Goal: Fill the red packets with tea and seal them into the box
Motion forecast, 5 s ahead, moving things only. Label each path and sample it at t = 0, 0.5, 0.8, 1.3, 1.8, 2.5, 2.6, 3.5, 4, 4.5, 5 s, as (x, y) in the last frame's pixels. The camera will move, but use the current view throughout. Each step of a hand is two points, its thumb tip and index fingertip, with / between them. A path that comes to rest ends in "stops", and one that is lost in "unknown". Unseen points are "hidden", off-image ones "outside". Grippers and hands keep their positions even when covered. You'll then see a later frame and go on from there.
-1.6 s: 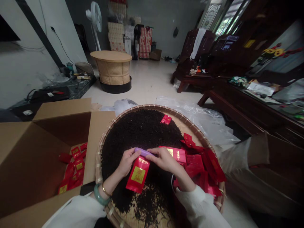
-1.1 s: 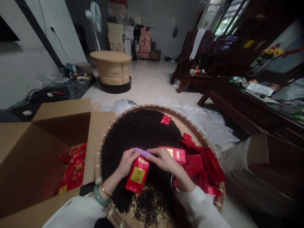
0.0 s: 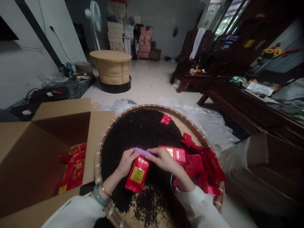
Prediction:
purple heat sealer: (145, 154) (145, 151) (153, 148) (163, 167) stops
red packet with gold label: (137, 174) (136, 171) (137, 166) (140, 166) (142, 164) (56, 157) (40, 155) hidden hidden hidden hidden
red packet with gold label: (172, 155) (172, 155) (172, 155) (172, 155) (172, 155) (172, 155) (172, 155) (167, 150) (153, 147) (151, 146) (156, 151)
left hand: (141, 151)/(142, 154) (145, 156)/(144, 153) (142, 150)/(142, 154) (142, 151)/(140, 153) (148, 164)/(150, 156) unknown
right hand: (144, 156)/(145, 160) (146, 153)/(143, 152) (151, 150)/(152, 147) (145, 152)/(146, 157) (150, 147)/(150, 152) (131, 147)/(133, 127) (132, 148)/(133, 128) (176, 147)/(175, 141) (165, 141)/(161, 135) (162, 142)/(160, 140) (162, 144)/(160, 147)

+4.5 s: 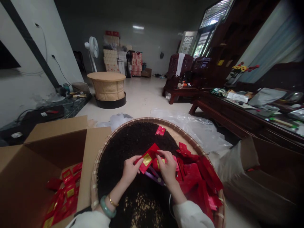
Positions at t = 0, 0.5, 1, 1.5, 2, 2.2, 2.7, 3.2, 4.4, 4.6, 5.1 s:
purple heat sealer: (153, 175) (153, 175) (153, 175) (153, 175) (153, 175) (153, 175) (153, 175) (153, 175) (153, 175) (153, 175) (152, 157)
red packet with gold label: (148, 158) (152, 163) (151, 159) (146, 167) (141, 182) (139, 181) (136, 180) (137, 179) (141, 173) (136, 171) (129, 163)
left hand: (144, 159)/(144, 158) (147, 164)/(149, 159) (144, 160)/(144, 160) (146, 161)/(146, 159) (146, 163)/(151, 170) (146, 165)/(150, 173) (146, 168)/(152, 165) (145, 166)/(152, 168) (147, 169)/(149, 173) (141, 159)/(145, 166) (128, 148)/(138, 152)
right hand: (158, 154)/(156, 152) (158, 156)/(157, 159) (172, 153)/(175, 145) (153, 158)/(151, 156) (151, 171)/(148, 173) (149, 171)/(149, 176) (147, 177)/(147, 180) (146, 174)/(144, 176) (142, 172)/(143, 180) (154, 154)/(146, 157) (155, 162)/(153, 150)

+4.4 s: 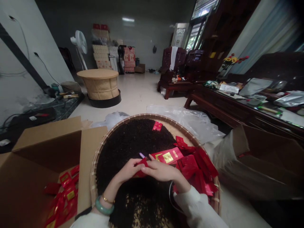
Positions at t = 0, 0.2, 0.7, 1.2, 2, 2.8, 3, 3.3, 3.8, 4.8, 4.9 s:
purple heat sealer: (143, 157) (143, 157) (150, 153) (155, 151) stops
red packet with gold label: (140, 170) (135, 168) (127, 161) (127, 160) (127, 162) (133, 161) (135, 162) (135, 164) (137, 166) (136, 169) (136, 169)
handful of dark tea leaves: hidden hidden hidden hidden hidden (149, 159) (149, 158) (151, 157) (152, 152) (142, 153) (142, 154)
left hand: (146, 165)/(148, 168) (139, 156)/(144, 162) (125, 146)/(136, 149) (123, 146)/(135, 145) (124, 148)/(135, 148) (135, 154)/(134, 148) (136, 157)/(136, 156) (135, 158)/(135, 159) (138, 163)/(140, 164) stops
right hand: (140, 168)/(142, 176) (151, 150)/(144, 153) (154, 158)/(151, 146) (133, 195)/(134, 165) (131, 182)/(131, 173) (151, 148)/(146, 149) (149, 148)/(147, 147) (152, 145)/(148, 148) (154, 140)/(150, 143) (146, 145)/(139, 144) (144, 148)/(139, 144)

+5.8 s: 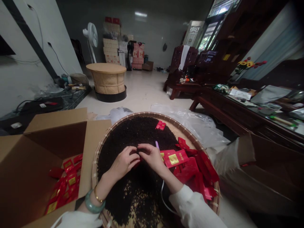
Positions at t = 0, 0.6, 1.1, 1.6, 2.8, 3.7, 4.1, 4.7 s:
red packet with gold label: (137, 163) (137, 160) (136, 159) (140, 171) (144, 153) (143, 158) (139, 162) (138, 163)
left hand: (139, 159)/(139, 159) (136, 159)/(137, 160) (132, 158)/(134, 160) (136, 152)/(138, 153) (141, 163)/(143, 152) (144, 164)/(146, 155) (140, 154)/(139, 153) (142, 156)/(141, 153)
right hand: (140, 152)/(137, 148) (146, 145)/(145, 143) (148, 145)/(145, 143) (140, 155)/(142, 157) (145, 151)/(145, 151) (146, 153)/(148, 156) (141, 152)/(143, 141) (141, 153)/(143, 152)

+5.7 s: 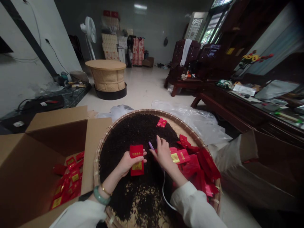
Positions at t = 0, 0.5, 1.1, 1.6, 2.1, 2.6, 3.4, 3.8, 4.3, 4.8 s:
purple heat sealer: (154, 151) (158, 148) (144, 155) (144, 154) (146, 151) (148, 150) (146, 156) stops
red packet with gold label: (137, 161) (138, 163) (138, 170) (138, 170) (140, 168) (139, 167) (138, 172) stops
left hand: (145, 157)/(144, 150) (146, 161)/(146, 155) (147, 167)/(147, 160) (148, 168)/(147, 161) (143, 161)/(148, 162) (138, 148)/(149, 161) (142, 152)/(143, 154) (141, 151)/(142, 155) stops
right hand: (151, 148)/(154, 136) (154, 149)/(153, 136) (143, 160)/(140, 154) (144, 155)/(141, 156) (145, 152)/(143, 153) (146, 149)/(143, 150) (141, 154)/(142, 157) stops

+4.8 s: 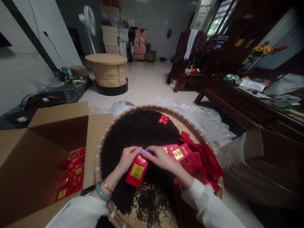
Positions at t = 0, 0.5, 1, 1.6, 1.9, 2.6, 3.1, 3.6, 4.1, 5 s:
purple heat sealer: (146, 153) (146, 153) (147, 149) (151, 147) stops
red packet with gold label: (137, 170) (137, 170) (136, 166) (138, 163) (140, 163) (142, 158) (84, 139) hidden hidden hidden
red packet with gold label: (181, 153) (181, 153) (181, 153) (181, 153) (181, 153) (181, 153) (178, 154) (160, 159) (149, 158) (149, 163)
left hand: (142, 148)/(143, 153) (139, 145)/(143, 150) (135, 142)/(147, 158) (144, 147)/(143, 151) (143, 147)/(140, 152) (147, 154)/(147, 152) (70, 144)/(94, 124) (154, 159)/(156, 153) (147, 151)/(148, 153) (150, 156)/(157, 154)
right hand: (143, 154)/(142, 154) (143, 153)/(143, 153) (145, 150)/(143, 149) (147, 148)/(146, 148) (145, 150)/(147, 153) (148, 146)/(149, 151) (180, 145)/(183, 138) (162, 148)/(158, 143) (154, 148)/(151, 144) (146, 172)/(149, 172)

